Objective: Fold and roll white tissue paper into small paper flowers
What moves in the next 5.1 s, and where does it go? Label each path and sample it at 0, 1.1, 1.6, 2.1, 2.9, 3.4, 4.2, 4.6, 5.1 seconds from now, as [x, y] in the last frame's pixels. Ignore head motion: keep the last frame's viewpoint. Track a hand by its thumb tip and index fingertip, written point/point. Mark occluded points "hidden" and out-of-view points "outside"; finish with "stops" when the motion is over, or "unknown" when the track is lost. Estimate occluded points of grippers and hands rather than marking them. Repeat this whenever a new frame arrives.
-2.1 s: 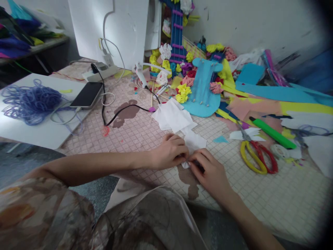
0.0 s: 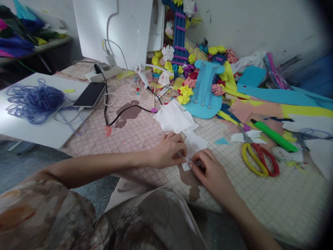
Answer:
white tissue paper sheet: [194, 147] [194, 148] [195, 147] [194, 148] [195, 152] [189, 149] [187, 135] stops
left hand: [185, 162]/[184, 157] [183, 162]/[187, 154] [186, 158]/[187, 158] [189, 165]/[186, 156] [191, 165]/[191, 139] [193, 144]/[188, 141] [190, 127]/[191, 124] [186, 127]/[189, 118] [183, 128]/[186, 118]
right hand: [193, 163]/[194, 164] [188, 168]/[190, 164] [187, 166]/[191, 162] [199, 161]/[200, 158] [196, 143]/[199, 144] [222, 142]/[220, 139] [197, 131]/[198, 116] [199, 140]/[191, 142] [196, 145]/[192, 142]

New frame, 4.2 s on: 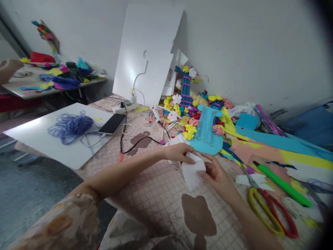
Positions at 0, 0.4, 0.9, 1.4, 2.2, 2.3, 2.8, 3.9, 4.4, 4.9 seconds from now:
white tissue paper sheet: [193, 172] [192, 174] [192, 174] [193, 176] [196, 184] [196, 183] [195, 184] [196, 181] stops
left hand: [195, 164]/[196, 160] [191, 163]/[194, 153] [189, 163]/[191, 153] [191, 166]/[195, 153] [190, 193]/[190, 193] [189, 194]/[190, 193] [188, 194]/[187, 194] [188, 194]/[186, 191] [188, 193]/[188, 190] [191, 198]/[190, 193]
right hand: [202, 169]/[202, 154] [204, 179]/[196, 178] [201, 183]/[197, 179] [205, 194]/[200, 195] [205, 198]/[202, 201] [204, 198]/[199, 199] [201, 200]/[200, 204] [199, 196]/[201, 201] [198, 197]/[200, 200] [197, 200]/[196, 198]

